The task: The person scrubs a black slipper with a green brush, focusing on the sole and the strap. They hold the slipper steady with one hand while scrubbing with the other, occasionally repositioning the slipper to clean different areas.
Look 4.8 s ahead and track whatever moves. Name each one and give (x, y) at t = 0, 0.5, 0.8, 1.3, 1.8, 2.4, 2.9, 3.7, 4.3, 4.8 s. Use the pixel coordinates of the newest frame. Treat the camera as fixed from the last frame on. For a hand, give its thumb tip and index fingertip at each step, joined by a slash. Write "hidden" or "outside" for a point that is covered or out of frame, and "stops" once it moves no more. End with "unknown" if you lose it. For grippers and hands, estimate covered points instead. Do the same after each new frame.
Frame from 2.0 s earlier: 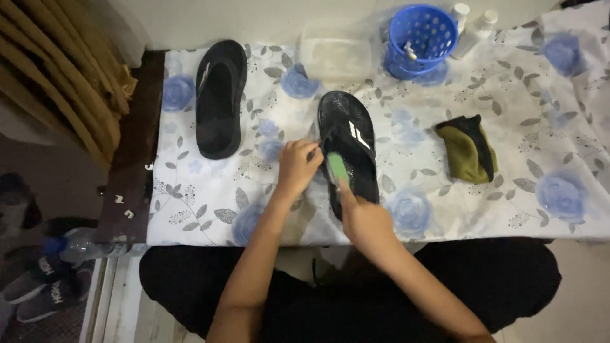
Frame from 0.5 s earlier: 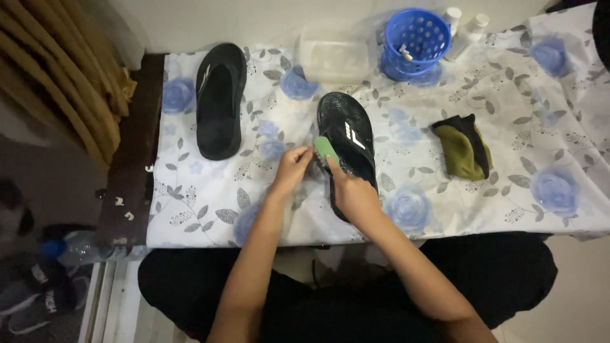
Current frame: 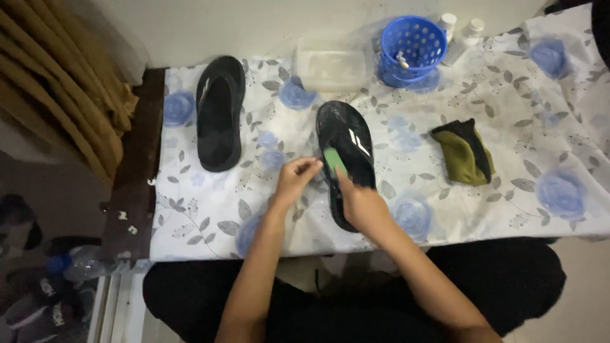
green scrub brush: (335, 163) (334, 171) (338, 179) (328, 172) (340, 164) (336, 169) (334, 174) (329, 176) (335, 164) (328, 168)
left hand: (322, 165)/(319, 162) (325, 165)/(322, 166) (322, 160)/(322, 171) (312, 161)/(310, 179) (316, 157)/(318, 173) (315, 157)/(310, 178) (315, 157)/(310, 179) (313, 160)/(309, 180) (313, 160)/(313, 177) (314, 159)/(315, 174)
right hand: (349, 194)/(340, 175) (350, 206)/(338, 180) (354, 216)/(342, 191) (346, 208)/(333, 182) (350, 193)/(344, 171) (351, 201)/(343, 178) (352, 207)/(339, 178) (345, 201)/(334, 185) (348, 190)/(340, 171) (343, 192)/(337, 178)

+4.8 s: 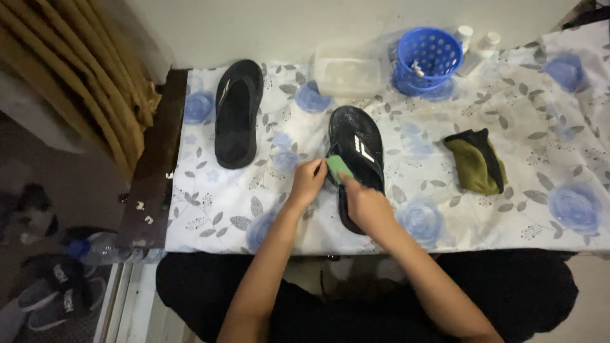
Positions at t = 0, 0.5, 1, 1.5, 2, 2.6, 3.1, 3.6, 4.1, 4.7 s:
right hand: (352, 193)/(346, 179) (355, 189)/(347, 168) (354, 190)/(347, 172) (351, 196)/(341, 167) (354, 194)/(343, 170) (358, 192)/(346, 165) (353, 193)/(341, 165) (351, 188)/(341, 170) (349, 189)/(342, 172) (356, 194)/(348, 178)

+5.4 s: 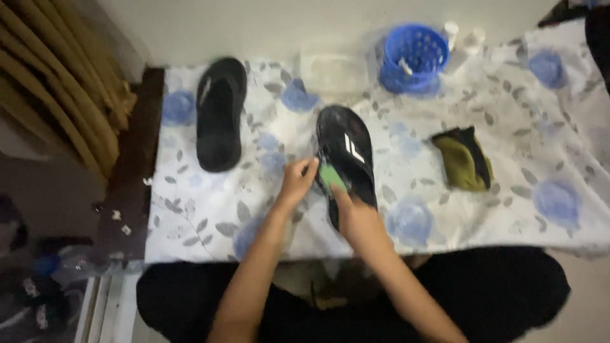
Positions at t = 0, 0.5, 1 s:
green scrub brush: (332, 180) (331, 166) (332, 161)
right hand: (345, 207)/(335, 188) (338, 187)/(333, 173) (340, 187)/(338, 164)

